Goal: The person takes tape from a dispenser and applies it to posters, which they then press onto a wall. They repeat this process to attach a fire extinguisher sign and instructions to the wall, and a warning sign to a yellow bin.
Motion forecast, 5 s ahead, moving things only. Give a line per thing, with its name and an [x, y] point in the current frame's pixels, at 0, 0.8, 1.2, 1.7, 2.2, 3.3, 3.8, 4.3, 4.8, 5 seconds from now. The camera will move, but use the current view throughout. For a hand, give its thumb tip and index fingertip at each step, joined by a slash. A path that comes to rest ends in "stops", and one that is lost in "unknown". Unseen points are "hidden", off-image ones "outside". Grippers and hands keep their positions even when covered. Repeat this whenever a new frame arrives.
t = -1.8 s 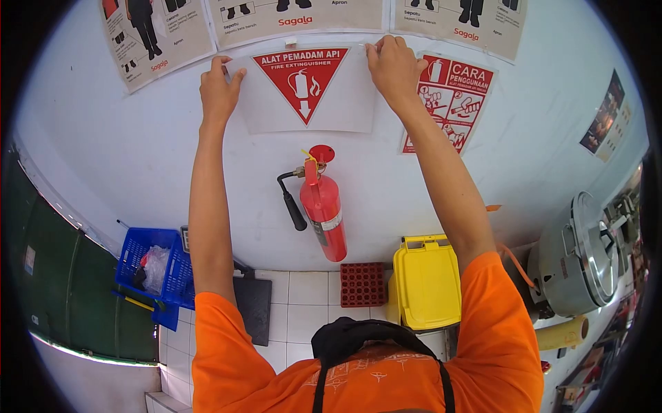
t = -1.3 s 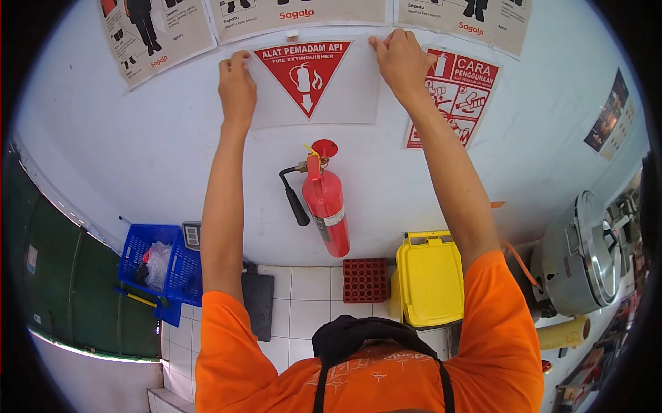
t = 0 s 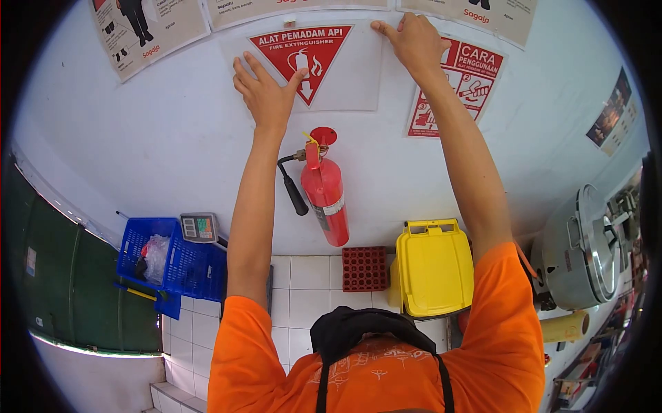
left hand: [310, 71]/[248, 54] [309, 69]/[245, 56] [307, 70]/[246, 56] [308, 70]/[245, 56] [306, 69]/[243, 55] [306, 70]/[242, 56] [306, 70]/[244, 55] [285, 78]/[260, 59] [300, 79]/[266, 58] [441, 199]/[438, 177]
right hand: [375, 24]/[404, 28] [387, 36]/[420, 45] [394, 46]/[425, 60] [399, 60]/[429, 71] [396, 62]/[420, 54] [338, 0]/outside [374, 33]/[384, 30] [432, 321]/[435, 321] [433, 381]/[433, 381] [483, 372]/[481, 376]

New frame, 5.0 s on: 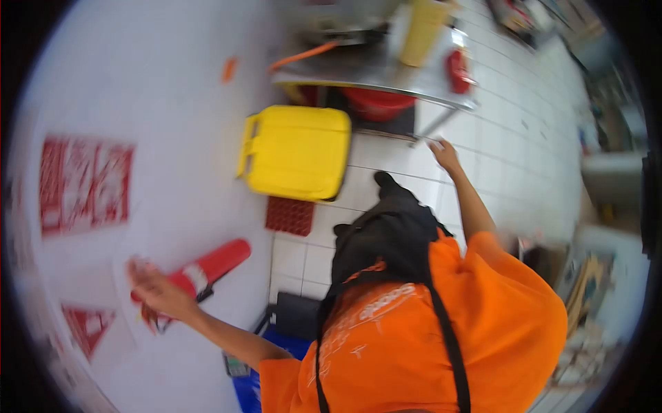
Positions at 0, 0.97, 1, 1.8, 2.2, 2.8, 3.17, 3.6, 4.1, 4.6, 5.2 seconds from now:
strip of clear tape: hidden [479, 109] [479, 110] [220, 255] [116, 387] [108, 378] [105, 375] [99, 384] [100, 377] hidden hidden
left hand: [153, 263]/[138, 259] [468, 82]/[469, 87] [469, 83]/[470, 88] [190, 296]/[186, 292] [130, 393]/[132, 389] [122, 381]/[122, 377] [120, 375]/[127, 375] [103, 378]/[107, 391] [121, 360]/[120, 376] [104, 353]/[100, 370] [120, 359]/[123, 376]
right hand: [432, 140]/[439, 139] [491, 125]/[487, 131] [489, 127]/[486, 133] [246, 218]/[253, 207] [99, 384]/[86, 372] [90, 376]/[81, 374] [90, 375]/[79, 369] [87, 378]/[72, 372] unknown

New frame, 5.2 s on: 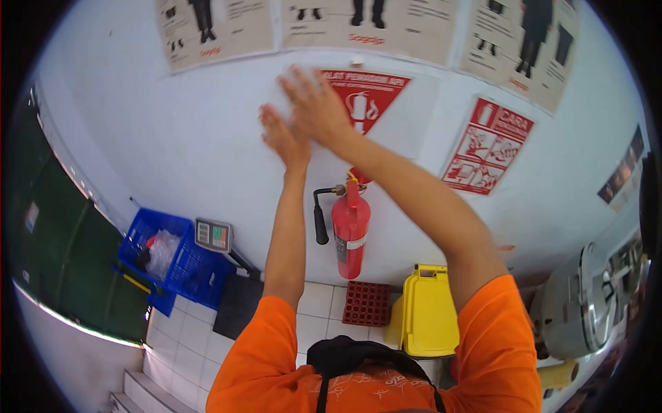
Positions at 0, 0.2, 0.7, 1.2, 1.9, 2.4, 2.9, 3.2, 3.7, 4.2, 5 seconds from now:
strip of clear tape: hidden hidden hidden hidden outside outside [463, 340] [417, 204] [406, 159] [411, 155] [419, 147]
left hand: [293, 116]/[266, 106] [258, 193]/[244, 186] [403, 380]/[397, 380] [502, 410]/[499, 410] outside [500, 412]/[498, 412] [440, 318]/[438, 317] [388, 209]/[389, 213] [380, 167]/[379, 172] [379, 173]/[386, 180] [428, 177]/[412, 154]
right hand: [295, 111]/[286, 85] [383, 213]/[376, 194] [432, 412]/[432, 412] outside outside outside [479, 353]/[483, 354] [447, 200]/[455, 189] [431, 144]/[439, 138] [442, 134]/[455, 124] [432, 138]/[449, 138]

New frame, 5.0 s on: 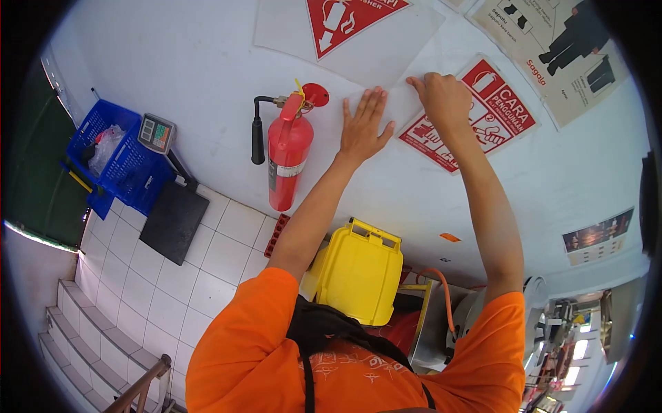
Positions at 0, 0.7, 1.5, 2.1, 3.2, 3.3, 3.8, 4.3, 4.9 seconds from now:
strip of clear tape: hidden hidden hidden hidden outside outside [379, 392] [220, 53] [253, 35]
left hand: [392, 123]/[382, 91] [349, 141]/[331, 111] [322, 344]/[313, 340] [423, 408]/outside outside outside [401, 374]/[401, 370] [202, 20]/[202, 22] [236, 5]/[235, 7]
right hand: [411, 79]/[432, 88] [351, 128]/[342, 99] [372, 383]/[371, 382] outside/[419, 412] outside outside [362, 402]/[358, 405] [247, 85]/[260, 89] [274, 61]/[283, 64]

